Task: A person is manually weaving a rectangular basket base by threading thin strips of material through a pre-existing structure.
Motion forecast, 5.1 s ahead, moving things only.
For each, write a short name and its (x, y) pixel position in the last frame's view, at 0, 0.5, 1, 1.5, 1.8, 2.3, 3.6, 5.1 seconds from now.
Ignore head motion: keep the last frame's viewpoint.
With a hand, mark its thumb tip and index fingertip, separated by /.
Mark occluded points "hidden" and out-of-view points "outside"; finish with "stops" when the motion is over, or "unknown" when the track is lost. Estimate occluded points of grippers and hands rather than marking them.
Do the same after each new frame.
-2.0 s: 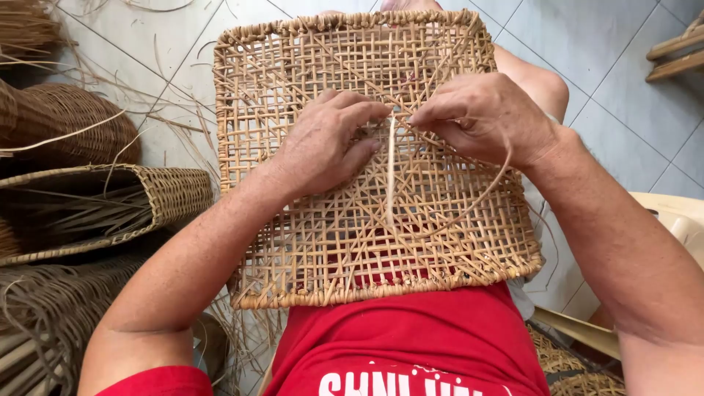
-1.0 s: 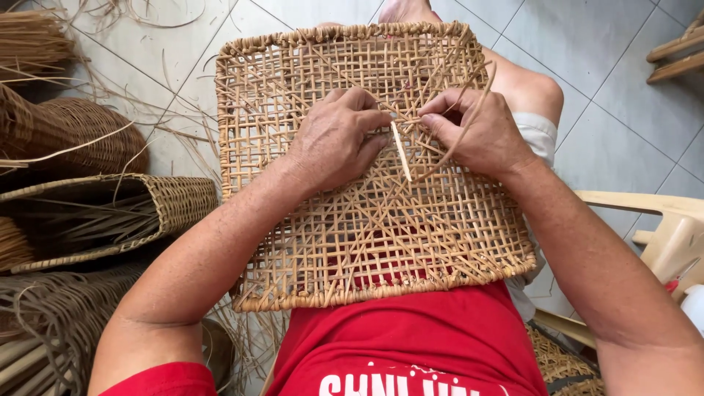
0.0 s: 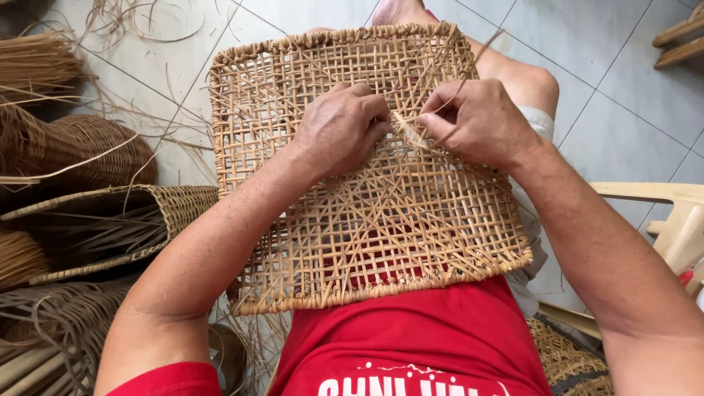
long thin rattan strip: (424, 143) (478, 239) (463, 245) (527, 224) (549, 232) (524, 250) (437, 234) (433, 161)
left hand: (382, 127)/(381, 128) (378, 156)/(388, 140) (364, 131)/(376, 117) (395, 108)/(408, 97) (392, 103)/(405, 94) (395, 115)/(410, 112) (369, 153)/(376, 152) (366, 139)/(371, 141)
right hand: (425, 115)/(422, 120) (420, 119)/(423, 123) (436, 106)/(434, 109) (429, 101)/(435, 110) (427, 112)/(431, 95) (420, 132)/(422, 119) (388, 136)/(383, 138) (414, 113)/(410, 110)

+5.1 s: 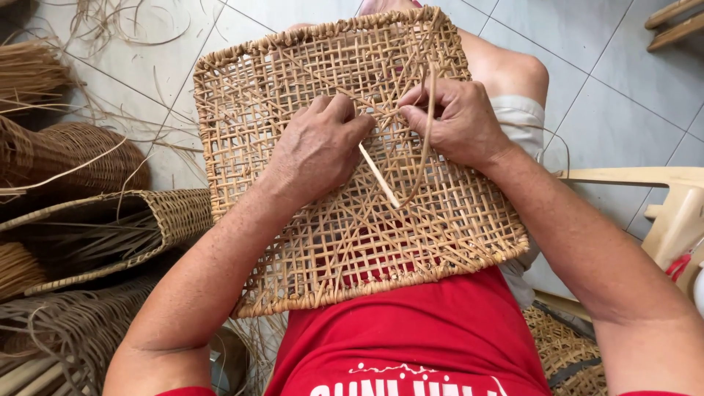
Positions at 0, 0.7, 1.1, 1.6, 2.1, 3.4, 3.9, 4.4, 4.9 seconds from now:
long thin rattan strip: (425, 154) (427, 136) (434, 130) (421, 125) (437, 127) (414, 126) (420, 131) (410, 125) (416, 121)
left hand: (356, 135)/(361, 136) (366, 96)/(382, 74) (386, 84)/(399, 59) (372, 72)/(385, 57) (355, 73)/(368, 60) (390, 83)/(403, 68) (370, 84)/(378, 70) (372, 124)/(373, 116) (357, 120)/(359, 129)

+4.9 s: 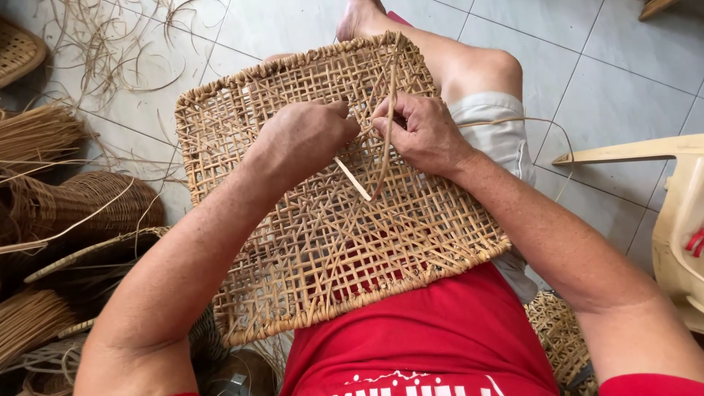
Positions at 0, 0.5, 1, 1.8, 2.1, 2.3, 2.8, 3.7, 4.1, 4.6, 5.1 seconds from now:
long thin rattan strip: (388, 132) (404, 149) (394, 133) (381, 146) (387, 151) (393, 150) (380, 145) (380, 145) (380, 145) (345, 156) (380, 150)
left hand: (333, 139)/(336, 147) (327, 136)/(336, 145) (345, 125)/(346, 132) (357, 117)/(366, 102) (341, 102)/(350, 91) (333, 103)/(342, 96) (326, 102)/(334, 93) (343, 136)/(341, 129) (346, 139)/(347, 140) (346, 139)/(335, 137) (335, 131)/(327, 138)

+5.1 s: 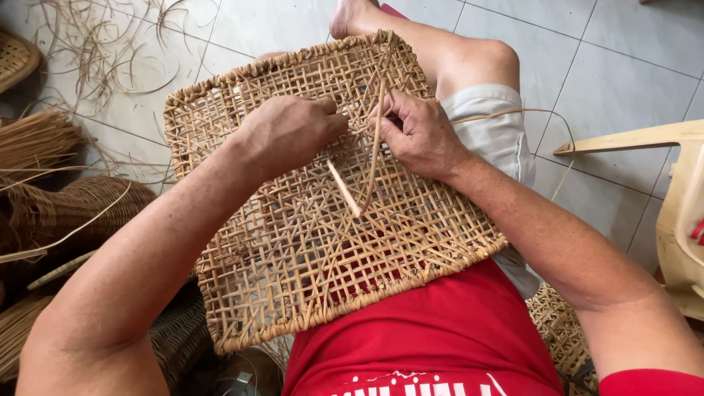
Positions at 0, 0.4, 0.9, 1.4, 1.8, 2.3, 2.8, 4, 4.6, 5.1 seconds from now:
long thin rattan strip: (375, 148) (347, 145) (315, 158) (271, 159) (274, 160) (276, 156) (364, 125) (359, 101) (361, 122) (354, 126)
left hand: (328, 131)/(322, 138) (322, 128)/(319, 137) (337, 139)/(331, 135) (345, 136)/(332, 140) (328, 135)/(321, 140) (343, 141)/(331, 137) (154, 82)/(156, 97) (343, 113)/(354, 112) (306, 135)/(299, 136) (297, 96)/(276, 58)
right hand: (371, 117)/(369, 120) (372, 117)/(370, 121) (371, 117)/(370, 120) (366, 119)/(365, 122) (362, 122)/(362, 126) (360, 122)/(362, 124) (356, 128)/(350, 126) (327, 151)/(329, 136) (347, 140)/(334, 132) (349, 141)/(333, 137)

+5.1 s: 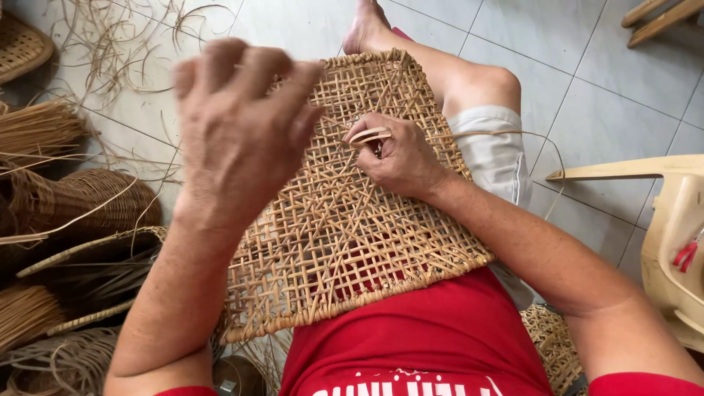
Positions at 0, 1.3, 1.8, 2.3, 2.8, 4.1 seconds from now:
long thin rattan strip: (370, 133) (346, 130) (390, 135) (349, 129) (331, 121) (358, 119)
left hand: (323, 100)/(310, 62) (339, 108)/(331, 112) (374, 97)/(369, 93) (334, 106)/(333, 108) (303, 112)/(278, 119) (363, 145)/(357, 141)
right hand: (363, 146)/(348, 142) (361, 140)/(358, 137) (364, 139)/(368, 125) (366, 138)/(360, 132) (372, 128)/(352, 127) (348, 146)/(360, 141)

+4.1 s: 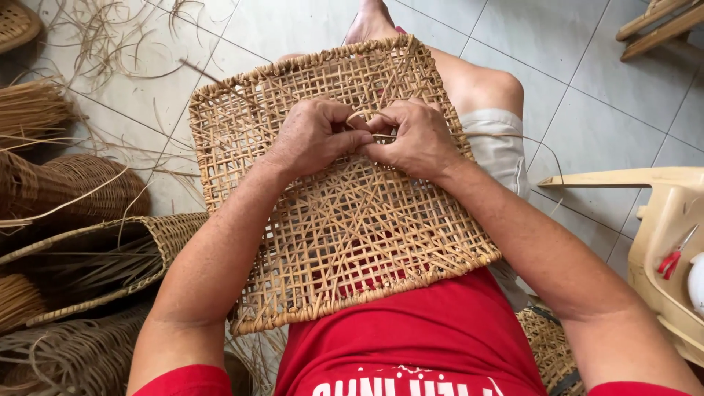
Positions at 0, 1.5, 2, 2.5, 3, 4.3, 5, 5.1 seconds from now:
long thin rattan strip: (365, 113) (350, 106) (350, 131) (367, 107) (388, 127) (341, 132) (314, 120) (316, 113)
left hand: (369, 141)/(363, 136) (342, 136)/(327, 136) (330, 134)/(321, 138) (294, 123)/(283, 129) (352, 131)/(335, 136) (316, 130)/(304, 137) (265, 104)/(256, 100) (269, 102)/(265, 78)
right hand: (354, 141)/(366, 137) (363, 142)/(366, 142) (368, 142)/(364, 132) (369, 139)/(358, 123) (366, 140)/(359, 136) (380, 136)/(371, 145) (371, 145)/(366, 139) (370, 152)/(360, 133)

